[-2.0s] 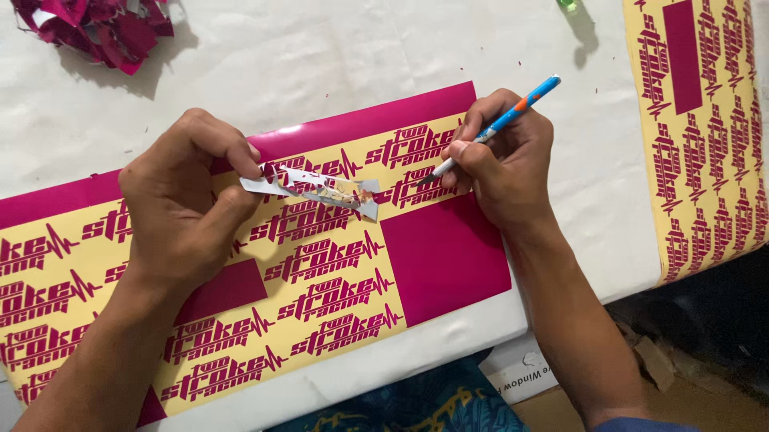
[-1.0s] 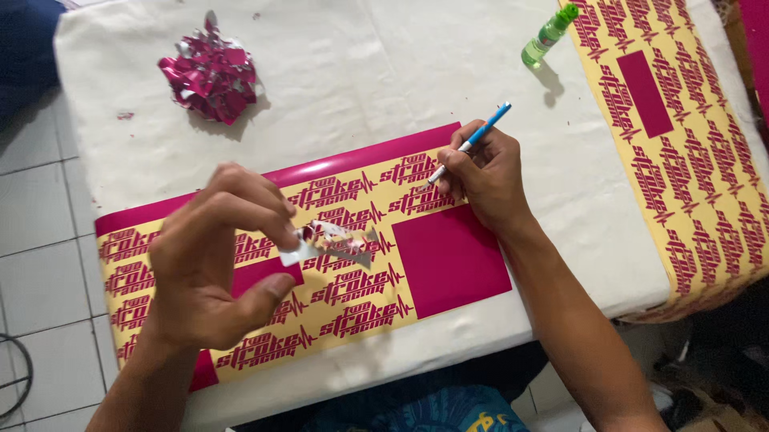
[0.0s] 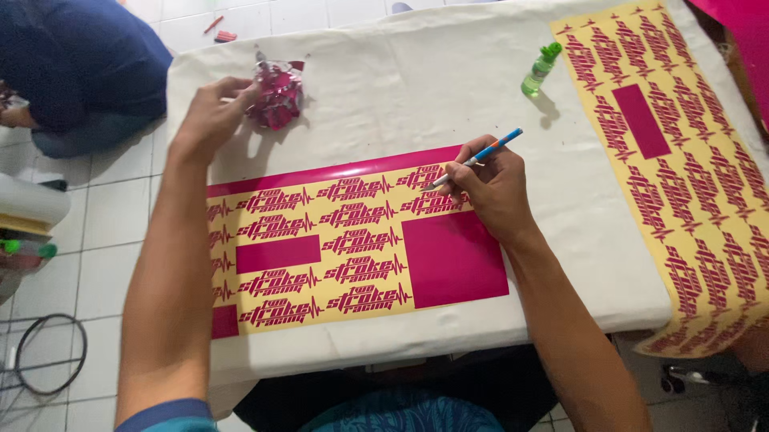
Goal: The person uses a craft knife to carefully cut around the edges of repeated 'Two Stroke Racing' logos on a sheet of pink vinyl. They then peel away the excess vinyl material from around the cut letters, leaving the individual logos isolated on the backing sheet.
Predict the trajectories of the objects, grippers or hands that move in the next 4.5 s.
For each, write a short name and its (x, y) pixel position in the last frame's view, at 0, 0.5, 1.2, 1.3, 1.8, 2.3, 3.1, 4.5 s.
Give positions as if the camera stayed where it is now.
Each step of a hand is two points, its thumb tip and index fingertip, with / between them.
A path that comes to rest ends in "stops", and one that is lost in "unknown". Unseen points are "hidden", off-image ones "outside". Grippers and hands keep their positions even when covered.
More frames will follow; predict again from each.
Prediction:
blue craft knife: (473, 160) (565, 179) (551, 188) (548, 188) (548, 186) (539, 194) (558, 184) (551, 184)
left hand: (259, 85)/(256, 84) (247, 92)/(251, 89) (479, 271)/(487, 239) (476, 268)/(484, 239) (472, 267)/(485, 238) (480, 272)/(487, 244) (489, 271)/(490, 224) (461, 272)/(468, 227)
right hand: (449, 164)/(461, 164) (540, 179)/(552, 177) (523, 192)/(532, 193) (523, 192)/(530, 193) (521, 190)/(531, 192) (512, 198)/(522, 199) (534, 185)/(545, 184) (523, 184)/(538, 182)

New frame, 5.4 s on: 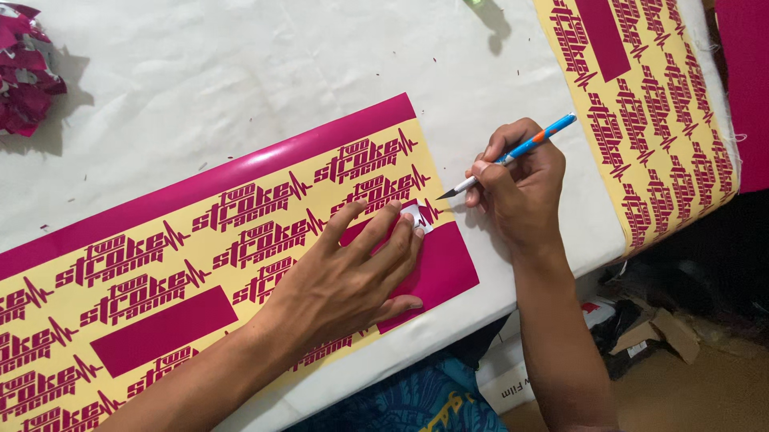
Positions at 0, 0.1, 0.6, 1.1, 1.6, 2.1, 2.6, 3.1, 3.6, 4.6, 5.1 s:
blue craft knife: (507, 157) (507, 158) (502, 166) (493, 172) (485, 171) (486, 172) (504, 160) (482, 177) (477, 176) (475, 187) (474, 188)
strip of excess pink vinyl: (411, 216) (411, 216) (411, 221) (405, 222) (404, 222) (404, 222) (402, 223) (398, 224) (393, 226) (385, 225) (383, 227)
left hand: (429, 304)/(416, 230) (428, 304)/(417, 230) (432, 303)/(405, 239) (430, 297)/(397, 244) (429, 297)/(395, 243) (429, 298)/(394, 244) (430, 299)/(391, 249) (426, 296)/(383, 243) (424, 293)/(374, 246) (402, 260)/(364, 244) (388, 255)/(363, 244)
right hand: (479, 162)/(492, 157) (479, 163)/(492, 158) (473, 172)/(488, 167) (459, 178)/(476, 175) (449, 179)/(467, 176) (451, 181)/(468, 176) (474, 164)/(491, 154) (449, 187)/(465, 180) (443, 183)/(458, 179) (442, 195)/(456, 193) (439, 196)/(453, 193)

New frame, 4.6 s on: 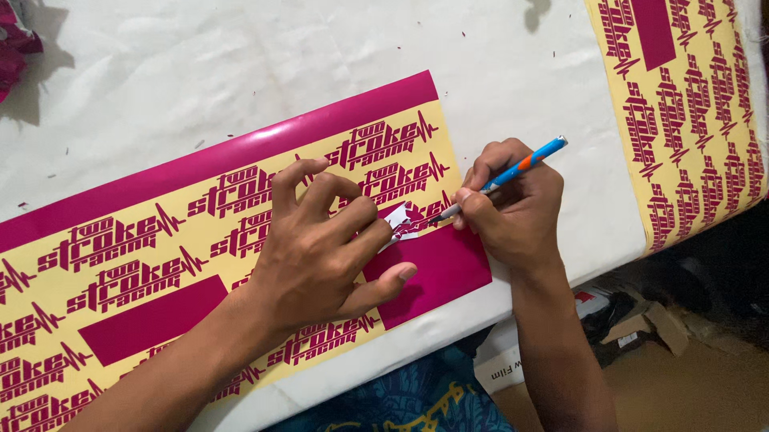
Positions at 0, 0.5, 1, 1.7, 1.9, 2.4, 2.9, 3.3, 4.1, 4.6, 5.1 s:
blue craft knife: (499, 181) (498, 182) (498, 185) (492, 183) (474, 186) (493, 174) stops
left hand: (418, 260)/(375, 239) (402, 254)/(374, 239) (392, 248)/(376, 238) (391, 243)/(373, 240) (391, 244)/(373, 240) (382, 238)/(364, 238) (379, 235)/(358, 239) (377, 233)/(357, 237) (371, 235)/(353, 238) stops
right hand: (461, 187)/(477, 186) (458, 188)/(474, 187) (458, 193)/(475, 192) (448, 190)/(474, 187) (433, 191)/(452, 190) (452, 173)/(474, 175) (445, 175)/(465, 177) stops

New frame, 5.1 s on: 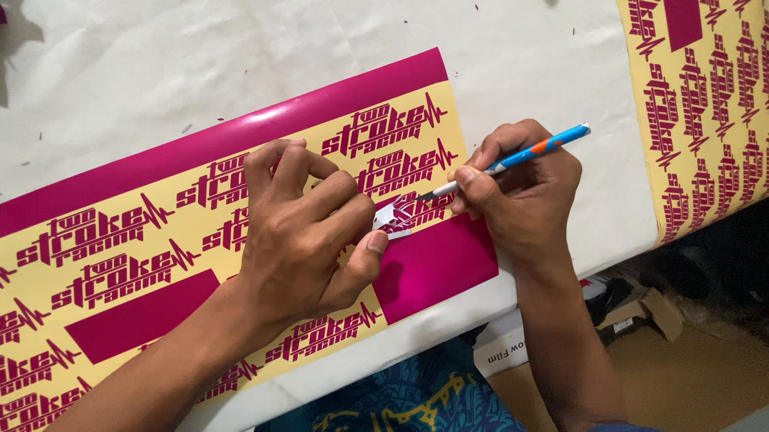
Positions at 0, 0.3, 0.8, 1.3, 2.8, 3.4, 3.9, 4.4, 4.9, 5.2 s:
blue craft knife: (502, 164) (468, 182) (495, 171) (493, 168) (485, 182) (474, 185) (492, 179) (486, 188) stops
strip of excess pink vinyl: (392, 217) (389, 219) (385, 221) (393, 220) (353, 228) (350, 231) (340, 232) stops
left hand: (374, 226)/(354, 232) (376, 223)/(355, 228) (362, 213)/(340, 231) (382, 224)/(356, 227) (345, 278)/(320, 246) (340, 285)/(317, 250) (324, 270)/(298, 251) (313, 262)/(290, 247) stops
right hand: (456, 164)/(481, 167) (420, 191)/(442, 186) (455, 170)/(479, 172) (458, 164)/(479, 167) (450, 179)/(471, 181) (433, 187)/(459, 182) (454, 174)/(475, 176) (446, 187)/(466, 190) stops

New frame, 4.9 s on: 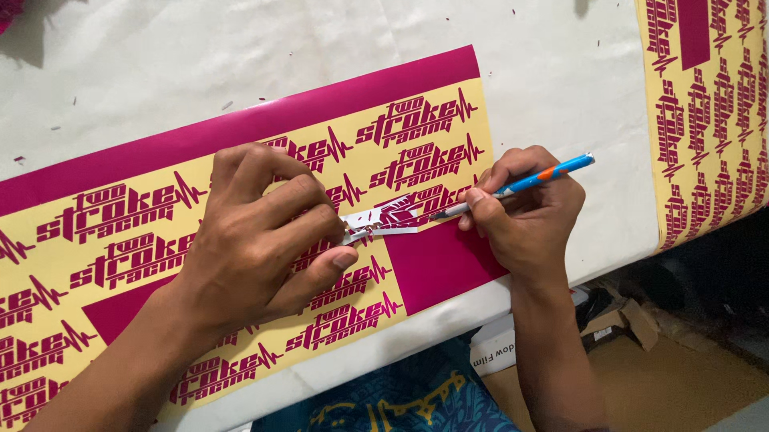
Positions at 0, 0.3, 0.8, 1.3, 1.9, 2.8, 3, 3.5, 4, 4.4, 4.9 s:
blue craft knife: (512, 188) (513, 189) (514, 187) (508, 189) (504, 193) (509, 191) (508, 191) (510, 192) (509, 192) (499, 205) (515, 191)
strip of excess pink vinyl: (380, 220) (379, 219) (379, 219) (378, 220) (378, 219) (376, 219) (375, 219) (376, 220) (375, 221) (374, 222) (365, 227)
left hand: (359, 247)/(330, 234) (354, 247)/(328, 231) (353, 244)/(327, 235) (350, 242)/(324, 233) (351, 243)/(324, 233) (348, 241)/(321, 232) (347, 241)/(319, 235) (348, 241)/(321, 232) (350, 243)/(323, 232) (348, 243)/(321, 232) (326, 222)/(306, 229)
right hand: (471, 186)/(491, 189) (475, 189)/(494, 190) (475, 188)/(494, 189) (467, 188)/(488, 191) (467, 193)/(484, 195) (467, 189)/(488, 193) (466, 190)/(489, 194) (471, 192)/(491, 196) (468, 192)/(490, 196) (449, 206)/(478, 206) (472, 190)/(494, 191)

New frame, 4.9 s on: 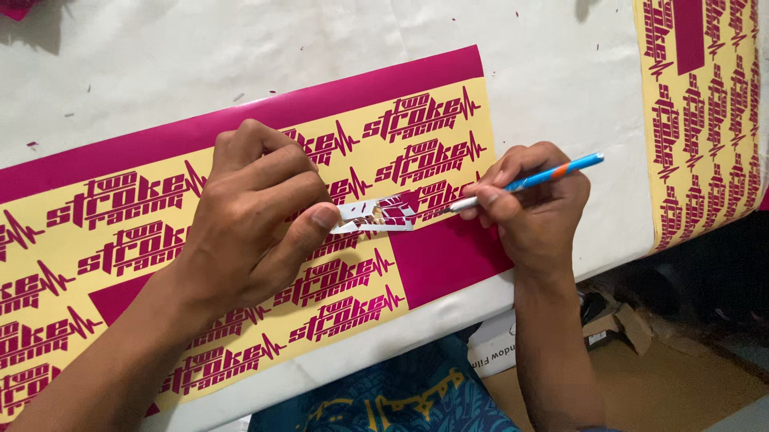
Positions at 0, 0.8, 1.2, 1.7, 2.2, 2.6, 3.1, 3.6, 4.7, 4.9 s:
blue craft knife: (518, 185) (501, 166) (490, 179) (510, 175) (502, 182) (502, 181) (504, 176) (522, 163) (569, 193) (621, 202)
strip of excess pink vinyl: (374, 215) (372, 215) (366, 216) (358, 217) (350, 217) (342, 213) (339, 229) (339, 333) outside outside
left hand: (338, 208)/(316, 217) (337, 203)/(310, 221) (322, 198)/(309, 220) (293, 178)/(303, 221) (247, 152)/(290, 212) (210, 138)/(283, 201) (194, 170)/(277, 226) outside/(295, 346) outside outside
right hand: (476, 184)/(497, 185) (468, 158)/(488, 164) (456, 175)/(477, 176) (474, 166)/(495, 172) (461, 177)/(482, 180) (467, 174)/(488, 180) (470, 169)/(490, 175) (486, 157)/(502, 166) (534, 177)/(548, 192) (596, 181)/(603, 200)

